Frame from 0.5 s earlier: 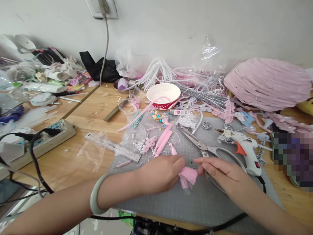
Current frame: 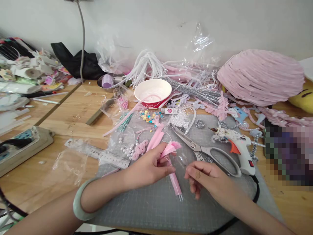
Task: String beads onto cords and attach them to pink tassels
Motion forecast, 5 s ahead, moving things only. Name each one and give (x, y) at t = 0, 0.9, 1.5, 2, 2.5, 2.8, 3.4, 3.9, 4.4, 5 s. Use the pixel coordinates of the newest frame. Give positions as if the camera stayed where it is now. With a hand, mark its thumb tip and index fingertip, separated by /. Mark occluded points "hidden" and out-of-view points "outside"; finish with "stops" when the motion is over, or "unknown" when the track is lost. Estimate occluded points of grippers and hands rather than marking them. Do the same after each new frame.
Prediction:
loose pink tassel: (167, 151) (158, 141) (162, 151) (168, 158) (166, 158) (165, 156) (170, 158) (171, 161) (172, 164) (172, 165)
clear plastic tassel sleeve: (182, 162) (182, 161) (184, 159) (185, 163) (184, 166) (185, 163) (185, 163) (185, 166) stops
left hand: (176, 169)/(175, 159) (166, 142)/(170, 150) (163, 152)/(166, 157) (171, 162)/(168, 171) (165, 160)/(164, 171) (170, 171)/(172, 164) (172, 159)/(167, 170) (173, 163)/(166, 174) (173, 165)/(168, 177) (175, 165)/(166, 179)
right hand: (185, 165)/(187, 180) (188, 165)/(187, 175) (191, 162)/(187, 170) (192, 166)/(187, 170) (188, 174)/(186, 170) (191, 171)/(188, 168) (191, 171)/(189, 167) (190, 173)/(189, 168) (190, 175)/(188, 170) (190, 173)/(188, 171)

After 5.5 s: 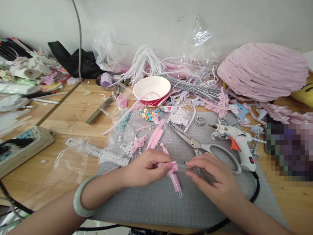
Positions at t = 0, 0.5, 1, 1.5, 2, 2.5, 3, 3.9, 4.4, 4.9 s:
loose pink tassel: (169, 165) (167, 161) (170, 160) (172, 169) (159, 183) stops
clear plastic tassel sleeve: (182, 167) (182, 166) (184, 162) (192, 153) (183, 146) (180, 152) hidden hidden hidden hidden
pink knot ornament with cord: (138, 143) (138, 143) (138, 143) (138, 143) (138, 143) (138, 143) (138, 143) hidden hidden (153, 168)
left hand: (174, 166)/(164, 179) (174, 165)/(173, 166) (171, 159)/(172, 162) (170, 167)/(175, 166) (152, 144)/(149, 152) (157, 159)/(155, 163) (159, 174)/(160, 165) (152, 159)/(165, 152) (136, 158)/(144, 154) (152, 161)/(154, 151)
right hand: (188, 172)/(186, 168) (188, 171)/(183, 168) (186, 169)/(183, 164) (196, 159)/(192, 155) (194, 157)/(187, 149) (195, 165)/(185, 155) (185, 166)/(183, 163) (170, 167)/(172, 165) (146, 167)/(151, 162) (151, 176)/(154, 173)

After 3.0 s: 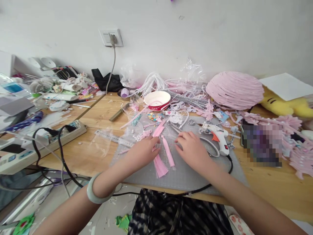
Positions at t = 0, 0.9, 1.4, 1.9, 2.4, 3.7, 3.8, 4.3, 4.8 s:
pink knot ornament with cord: (145, 134) hidden hidden (157, 136) (158, 132) (167, 137) (168, 138) (167, 144) (162, 140)
left hand: (159, 148)/(160, 145) (155, 141)/(164, 139) (144, 138)/(149, 139) (155, 138)/(157, 135) (152, 139)/(155, 135) (164, 125)/(164, 127) (163, 127)/(164, 128) (164, 136)/(165, 138) (160, 130)/(159, 133)
right hand: (177, 144)/(176, 145) (167, 147)/(168, 147) (151, 145)/(154, 145) (154, 148)/(156, 150) (156, 123)/(152, 135) (162, 130)/(161, 137) (163, 131)/(162, 138) (165, 139)/(162, 144) (162, 140)/(160, 144)

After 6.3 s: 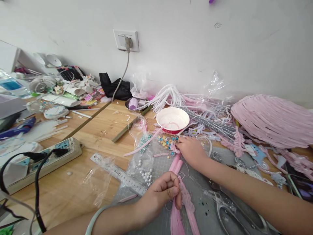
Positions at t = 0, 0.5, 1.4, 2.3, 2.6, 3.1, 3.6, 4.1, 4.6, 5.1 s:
loose pink tassel: (176, 219) (176, 218) (176, 218) (174, 223) (173, 223) (172, 218) (171, 206) stops
pink knot ornament with cord: (187, 199) (187, 198) (187, 196) (190, 198) (191, 198) (186, 197) (193, 180) (185, 165) hidden hidden
left hand: (182, 188)/(177, 191) (181, 187)/(177, 191) (181, 185)/(177, 189) (182, 184)/(178, 187) (182, 183)/(178, 186) (186, 173)/(178, 178) (211, 147)/(208, 154) (202, 149)/(197, 155) (201, 149)/(198, 159) (202, 150)/(199, 160)
right hand: (180, 147)/(179, 150) (182, 146)/(179, 148) (181, 143)/(181, 145) (214, 146)/(214, 146) (210, 140)/(211, 140) (243, 156)/(224, 148) (232, 148)/(224, 150) (225, 140)/(219, 145) (234, 144)/(230, 148) (220, 146)/(217, 146)

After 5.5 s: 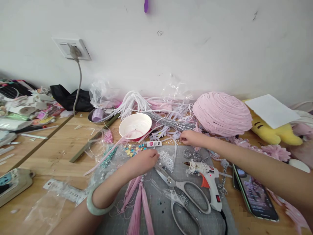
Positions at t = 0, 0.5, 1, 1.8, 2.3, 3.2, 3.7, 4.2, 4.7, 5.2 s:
right hand: (182, 141)/(181, 144) (168, 151)/(165, 154) (185, 146)/(183, 148) (167, 152)/(164, 154) (162, 166)/(158, 167) (185, 140)/(182, 143) (193, 145)/(184, 147) (195, 146)/(187, 147) (174, 145)/(171, 147) (179, 139)/(178, 141)

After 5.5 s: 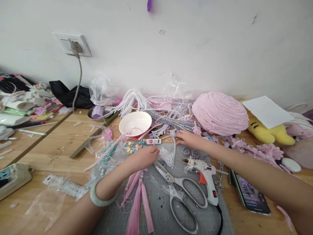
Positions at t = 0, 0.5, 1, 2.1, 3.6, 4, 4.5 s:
right hand: (175, 144)/(174, 139) (175, 141)/(176, 140) (178, 137)/(180, 139) (175, 134)/(173, 134) (177, 135)/(176, 139) (183, 139)/(181, 140) (187, 140)/(182, 141)

